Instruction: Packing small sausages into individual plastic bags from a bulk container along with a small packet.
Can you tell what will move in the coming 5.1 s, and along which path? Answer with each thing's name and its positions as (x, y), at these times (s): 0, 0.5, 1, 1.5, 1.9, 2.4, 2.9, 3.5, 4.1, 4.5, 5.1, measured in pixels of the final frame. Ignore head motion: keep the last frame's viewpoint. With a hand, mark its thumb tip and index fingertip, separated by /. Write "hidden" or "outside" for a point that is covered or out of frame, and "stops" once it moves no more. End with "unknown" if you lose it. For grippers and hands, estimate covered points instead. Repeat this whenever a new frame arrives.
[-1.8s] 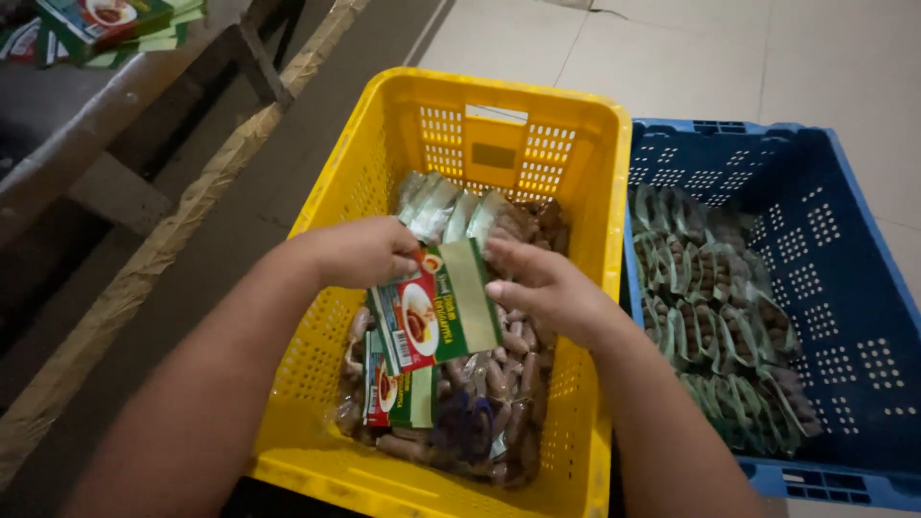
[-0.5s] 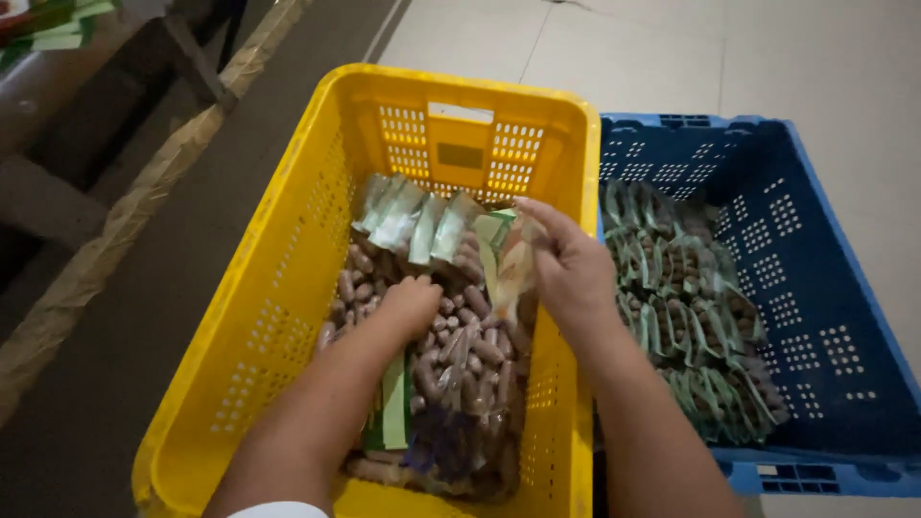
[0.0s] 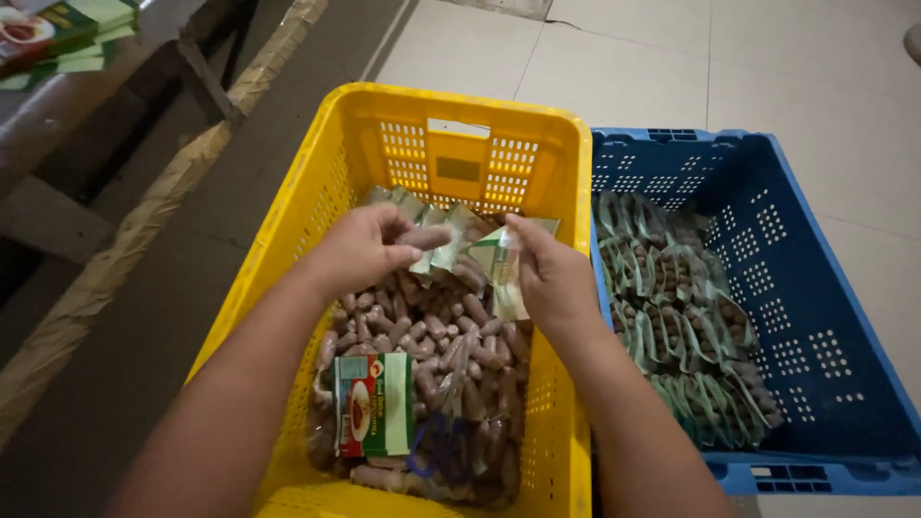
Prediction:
green printed plastic pouch: (511, 266) (493, 290) (491, 247) (517, 234) (502, 224) (498, 235) (484, 251) (535, 240) (510, 236) (496, 239) (517, 253)
small sausage: (423, 237) (455, 251) (491, 267) hidden hidden hidden hidden hidden hidden hidden hidden
small sausage: hidden hidden hidden hidden hidden (402, 222) (461, 254) hidden hidden hidden hidden
small sausage: hidden hidden hidden hidden hidden hidden hidden hidden hidden (399, 207) (494, 250)
left hand: (423, 265)/(416, 256) (478, 297)/(477, 294) (471, 262)/(446, 268) (427, 221)/(398, 212) (437, 327)/(441, 326) (412, 247)/(413, 232) (438, 283)/(441, 272) (467, 236)/(459, 233) (406, 339)/(402, 326) (393, 226)/(401, 211) (491, 260)/(497, 250)
right hand: (524, 248)/(505, 214) (501, 252)/(483, 231) (518, 227)/(498, 216) (522, 226)/(513, 226) (525, 228)/(517, 221) (550, 206)/(506, 208) (524, 224)/(487, 228) (542, 220)/(519, 221) (573, 205)/(508, 206) (559, 205)/(500, 208) (527, 231)/(501, 230)

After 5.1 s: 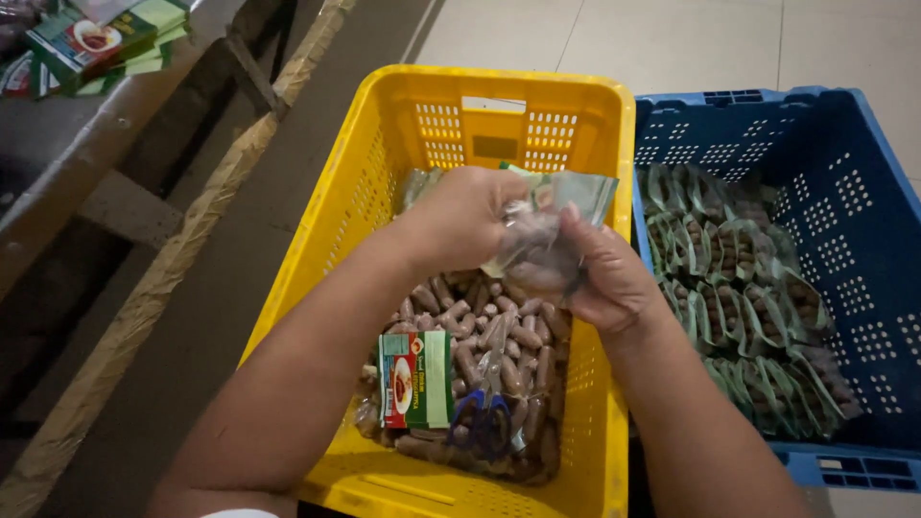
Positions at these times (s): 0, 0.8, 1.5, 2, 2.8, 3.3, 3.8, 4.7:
green printed plastic pouch: (554, 230) (549, 213) (532, 222) (538, 229) (570, 209) (550, 215) (536, 218) (543, 231)
small sausage: hidden hidden (475, 204) (519, 211) hidden hidden hidden hidden
small sausage: hidden hidden hidden hidden hidden hidden (456, 192) (531, 214)
left hand: (526, 238)/(532, 227) (425, 288)/(423, 288) (467, 225)/(459, 194) (510, 226)/(498, 194) (498, 205)/(491, 188) (508, 293)/(510, 292) (449, 212)/(453, 188) (509, 211)/(487, 213)
right hand: (564, 207)/(538, 207) (613, 172)/(543, 181) (584, 187)/(533, 196) (580, 189)/(528, 200) (586, 192)/(564, 193) (604, 180)/(570, 188) (590, 181)/(558, 192) (576, 190)/(542, 200)

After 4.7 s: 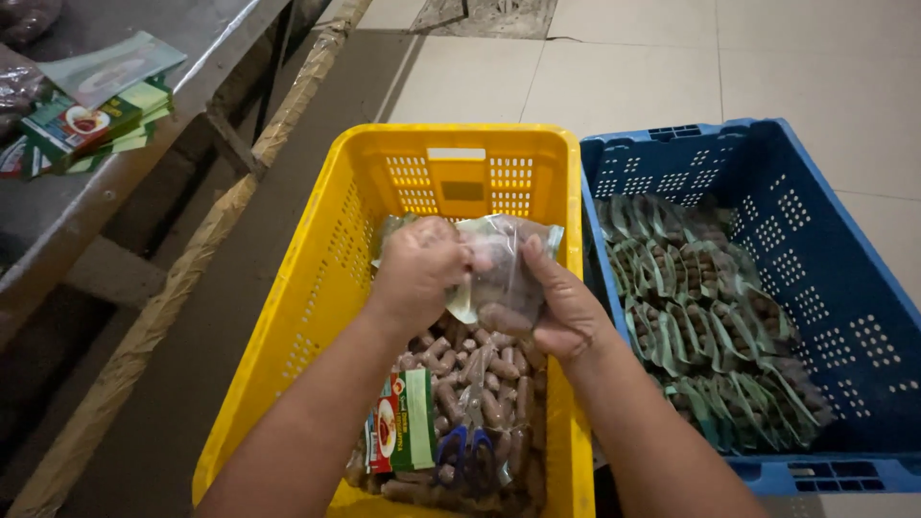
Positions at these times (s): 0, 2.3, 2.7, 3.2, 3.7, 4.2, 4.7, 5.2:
green printed plastic pouch: (504, 273) (477, 268) (451, 299) (467, 266) (477, 239) (454, 269) stops
green printed plastic pouch: (400, 422) (400, 422) (400, 422) (400, 422) (400, 422) (400, 422) (393, 418) (388, 332)
left hand: (469, 258)/(448, 261) outside/(127, 493) (508, 282)/(423, 217) (483, 222)/(477, 223) (493, 223)/(487, 224) (426, 333)/(420, 320) (408, 387)/(406, 370) (427, 302)/(437, 304)
right hand: (529, 234)/(501, 244) (534, 233)/(518, 231) (513, 243)/(510, 241) (579, 209)/(555, 216) (570, 222)/(570, 216) (544, 229)/(542, 217) (491, 269)/(488, 255) (469, 326)/(460, 313)

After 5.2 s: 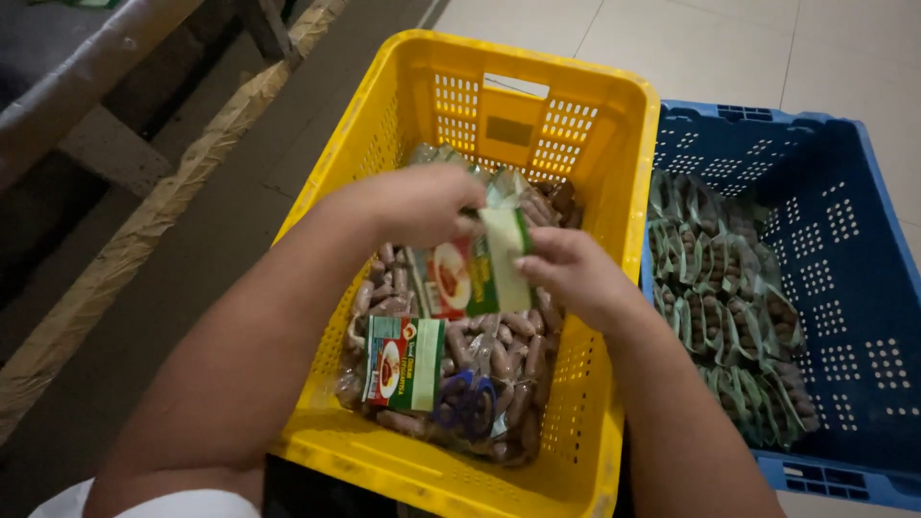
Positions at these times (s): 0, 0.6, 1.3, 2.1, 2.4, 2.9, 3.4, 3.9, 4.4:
green printed plastic pouch: (469, 266) (548, 221) (551, 226) (549, 254) (549, 238) (555, 212) (547, 220) (554, 211) (595, 191)
left hand: (470, 241)/(477, 246) (561, 240)/(548, 219) (482, 318)/(461, 314) (528, 267)/(526, 256) (537, 258)/(533, 250) (538, 233)/(531, 221) (536, 241)/(517, 234) (496, 207)/(477, 204) (459, 310)/(458, 306)
right hand: (511, 276)/(503, 261) (550, 199)/(551, 215) (596, 223)/(585, 172) (565, 208)/(552, 187) (555, 203)/(537, 192) (581, 184)/(541, 199) (563, 207)/(555, 209) (562, 194)/(556, 192) (615, 201)/(598, 186)

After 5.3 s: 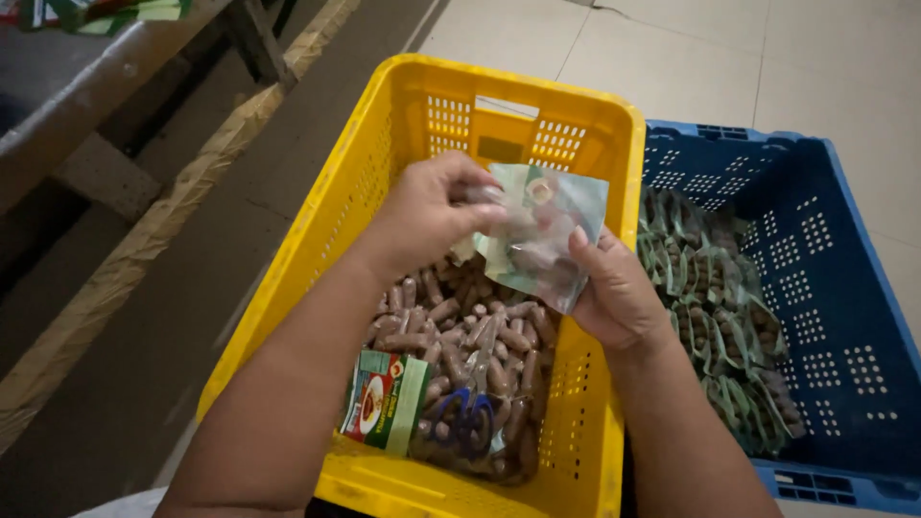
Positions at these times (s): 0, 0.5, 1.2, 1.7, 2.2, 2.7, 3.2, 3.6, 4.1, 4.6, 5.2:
green printed plastic pouch: (544, 235) (569, 231) (553, 233) (530, 248) (547, 250) (550, 241) (537, 238) (537, 239) (538, 259) (553, 250) (585, 227)
small sausage: hidden hidden hidden (489, 228) (537, 248) hidden hidden hidden hidden hidden hidden
small sausage: hidden hidden hidden hidden hidden hidden hidden (443, 197) (535, 236) (558, 231) hidden
left hand: (505, 221)/(492, 187) (501, 209)/(473, 201) (439, 303)/(427, 293) (467, 254)/(471, 237) (538, 254)/(517, 259) (470, 264)/(466, 269) (488, 312)/(473, 295) (437, 203)/(436, 195) (538, 245)/(530, 239) (551, 235)/(541, 241) (479, 217)/(484, 211)
right hand: (572, 224)/(549, 195) (580, 218)/(562, 211) (597, 200)/(547, 201) (594, 208)/(526, 210) (568, 223)/(536, 223) (604, 215)/(548, 210) (594, 202)/(536, 210) (603, 198)/(533, 203) (551, 228)/(524, 223) (572, 211)/(539, 209) (613, 196)/(585, 194)

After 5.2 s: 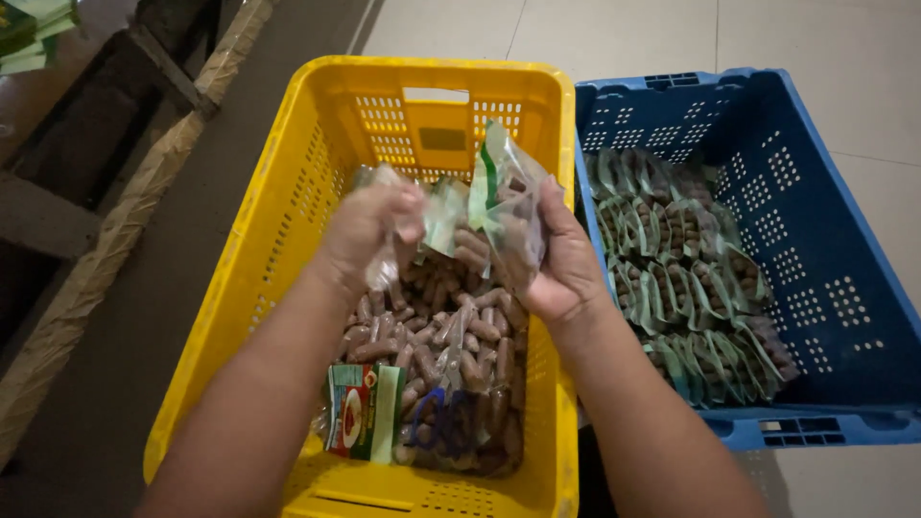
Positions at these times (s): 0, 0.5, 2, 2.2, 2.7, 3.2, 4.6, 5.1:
green printed plastic pouch: (509, 206) (501, 211) (478, 233) (492, 216) (488, 227) (491, 244) (510, 209) (510, 217)
small sausage: hidden hidden (417, 208) (415, 186) (446, 213) (479, 228) hidden hidden
left hand: (418, 211)/(422, 204) (468, 334)/(465, 319) (438, 241)/(450, 236) (412, 217)/(418, 223) (413, 229)/(418, 245) (429, 241)/(453, 226) unknown
right hand: (530, 169)/(505, 172) (535, 181)/(503, 184) (499, 191)/(467, 201) (518, 178)/(488, 187) (513, 186)/(488, 196) (488, 211)/(477, 214) (510, 216)/(503, 217) (537, 190)/(506, 199)

